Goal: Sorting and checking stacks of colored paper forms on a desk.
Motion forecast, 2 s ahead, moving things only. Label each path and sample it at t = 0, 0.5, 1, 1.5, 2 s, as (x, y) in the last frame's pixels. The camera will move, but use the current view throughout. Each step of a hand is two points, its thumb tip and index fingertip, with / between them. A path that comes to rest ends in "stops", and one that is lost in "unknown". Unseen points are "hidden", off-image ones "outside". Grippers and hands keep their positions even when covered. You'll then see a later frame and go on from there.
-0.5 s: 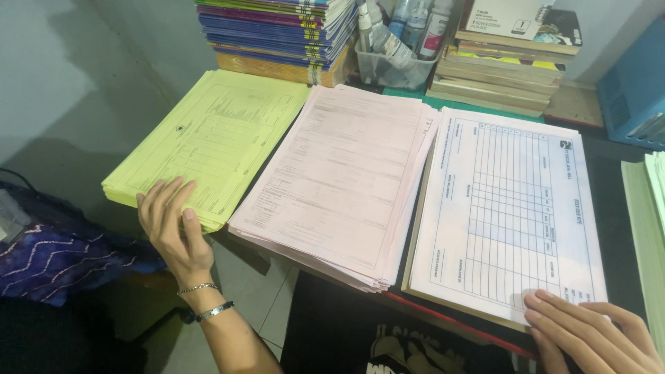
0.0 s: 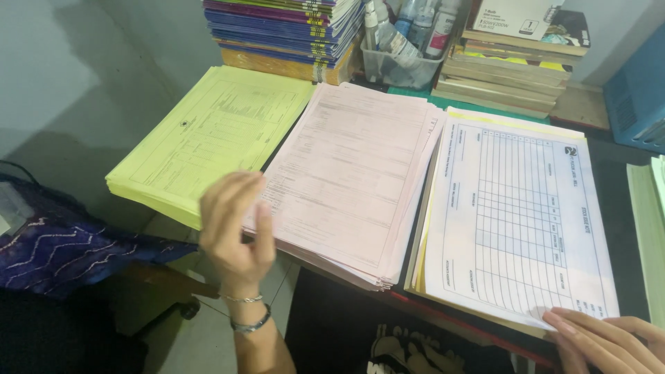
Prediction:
white printed form sheet: (516, 220) (518, 225) (502, 222) (506, 229) (438, 191)
left hand: (267, 208)/(267, 186) (454, 297)/(460, 289) (437, 272)/(438, 260) (470, 308)/(472, 305) (386, 248)/(387, 237)
right hand: (555, 335)/(552, 313) (549, 347)/(550, 323) (552, 359)/(552, 324) outside/(535, 331) (517, 337)/(524, 318)

